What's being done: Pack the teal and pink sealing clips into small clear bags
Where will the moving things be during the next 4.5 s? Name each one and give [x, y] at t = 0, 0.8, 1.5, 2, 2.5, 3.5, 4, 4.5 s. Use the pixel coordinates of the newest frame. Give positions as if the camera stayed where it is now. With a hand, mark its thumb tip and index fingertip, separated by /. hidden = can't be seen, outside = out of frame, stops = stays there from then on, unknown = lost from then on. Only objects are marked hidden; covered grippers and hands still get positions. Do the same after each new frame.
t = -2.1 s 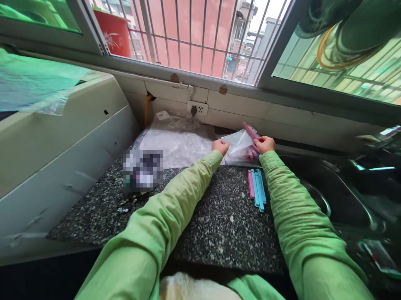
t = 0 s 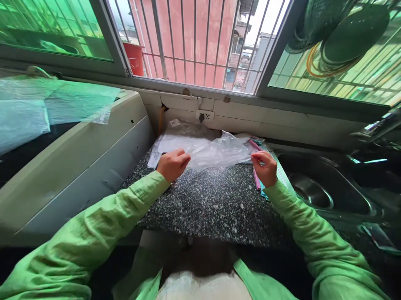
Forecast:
empty clear plastic bag: [218, 153] [231, 201] [230, 200] [230, 196] [220, 199] [212, 179] [229, 174] [221, 174]
left hand: [190, 158]/[189, 160] [204, 212]/[200, 211] [196, 190]/[194, 191] [182, 186]/[183, 188] [182, 176]/[180, 178] [200, 183]/[198, 184] [213, 163]/[207, 166] [195, 159]/[195, 161]
right hand: [252, 157]/[250, 157] [259, 229]/[267, 215] [266, 201]/[264, 200] [278, 186]/[279, 190] [259, 187]/[261, 188] [213, 153]/[218, 155] [245, 144]/[246, 146] [251, 148]/[252, 150]

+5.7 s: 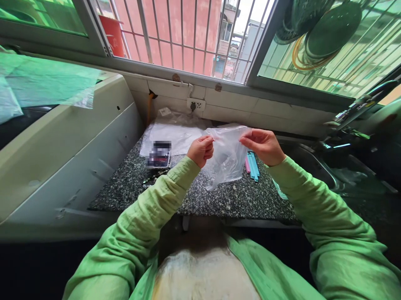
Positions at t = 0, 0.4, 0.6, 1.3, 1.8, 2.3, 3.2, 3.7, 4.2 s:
empty clear plastic bag: [224, 154] [219, 153] [214, 151] [211, 154] [216, 166] [213, 175] [210, 175] [211, 178] [213, 180]
left hand: [216, 136]/[212, 142] [195, 125]/[192, 131] [183, 128]/[183, 131] [211, 174]/[208, 170] [206, 179]/[203, 180] [201, 166]/[205, 163] [192, 190]/[200, 184] [187, 191]/[189, 188] [203, 211]/[200, 199]
right hand: [239, 140]/[240, 143] [248, 138]/[248, 137] [252, 146]/[250, 146] [230, 134]/[228, 137] [226, 134]/[225, 138] [222, 148]/[222, 150] [240, 182]/[239, 180] [240, 216]/[237, 205] [240, 219]/[238, 212]

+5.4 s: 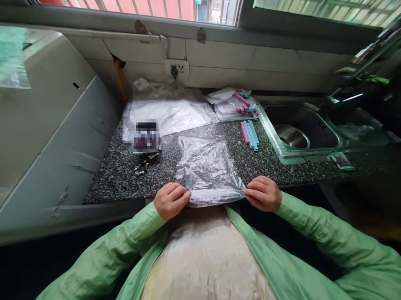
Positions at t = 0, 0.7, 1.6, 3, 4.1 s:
empty clear plastic bag: [207, 167] [205, 169] [204, 169] [202, 170] [194, 149]
left hand: [188, 196]/[191, 194] [188, 204]/[193, 205] [185, 201]/[190, 178] [187, 199]/[191, 198] [185, 161]/[170, 150]
right hand: [248, 195]/[245, 191] [218, 128]/[218, 129] [205, 126]/[205, 126] [242, 188]/[237, 188] [208, 133]/[210, 133]

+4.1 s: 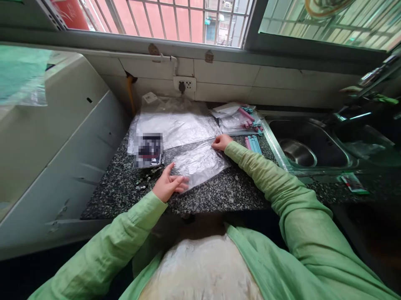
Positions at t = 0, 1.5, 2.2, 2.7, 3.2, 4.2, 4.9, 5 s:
empty clear plastic bag: [197, 163] [200, 163] [198, 173] [195, 174] [197, 172] [197, 170] [208, 170] [207, 170]
left hand: [188, 177]/[173, 163] [198, 185]/[196, 187] [186, 194]/[187, 197] [178, 194]/[171, 169] [178, 177]/[173, 159] [202, 183]/[202, 174] [200, 172]/[203, 172] [198, 171]/[199, 173]
right hand: [212, 147]/[214, 147] [231, 167]/[232, 165] [223, 175]/[218, 170] [222, 170]/[226, 173] [222, 166]/[226, 169] [224, 173]/[223, 169] [225, 173]/[222, 160] [224, 169]/[224, 162]

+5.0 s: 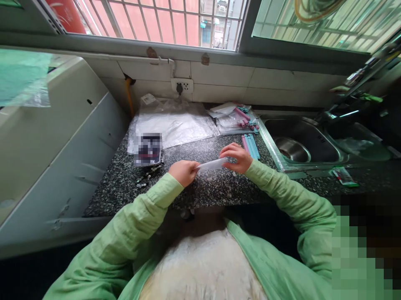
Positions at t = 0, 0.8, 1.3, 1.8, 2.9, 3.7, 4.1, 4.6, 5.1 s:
empty clear plastic bag: [206, 167] [200, 177] [209, 176] [202, 177] [203, 176] [216, 174] [207, 172] [187, 169] [169, 165]
left hand: [197, 168]/[198, 170] [193, 180]/[191, 168] [198, 189]/[200, 177] [219, 181]/[218, 179] [223, 179]/[220, 181] [218, 166]/[217, 170] [208, 160]/[205, 160] [190, 151]/[188, 151] [154, 136]/[151, 140]
right hand: [222, 165]/[221, 159] [222, 176]/[218, 172] [228, 180]/[228, 175] [231, 177]/[228, 171] [234, 181]/[231, 175] [229, 168]/[228, 160] [210, 153]/[212, 155] [188, 146]/[191, 149] [204, 148]/[207, 150]

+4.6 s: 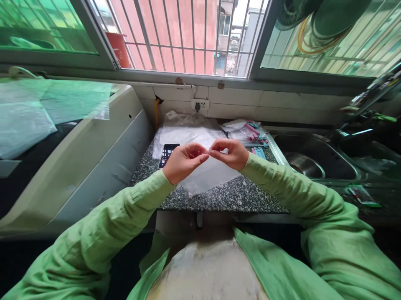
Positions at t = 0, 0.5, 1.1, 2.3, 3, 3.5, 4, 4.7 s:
empty clear plastic bag: [206, 171] [191, 167] [208, 168] [217, 182] [217, 180] [217, 179] [215, 188] [213, 185]
left hand: [209, 155]/[207, 156] [183, 143]/[180, 146] [185, 141]/[181, 145] [205, 161]/[199, 157] [207, 174]/[203, 174] [201, 174]/[199, 173] [195, 175]/[198, 177] [192, 175]/[198, 174]
right hand: [208, 152]/[210, 155] [220, 156]/[222, 157] [233, 136]/[234, 137] [228, 174]/[231, 174] [231, 175]/[233, 177] [236, 176]/[237, 178] [237, 179]/[235, 181] [228, 179]/[230, 178]

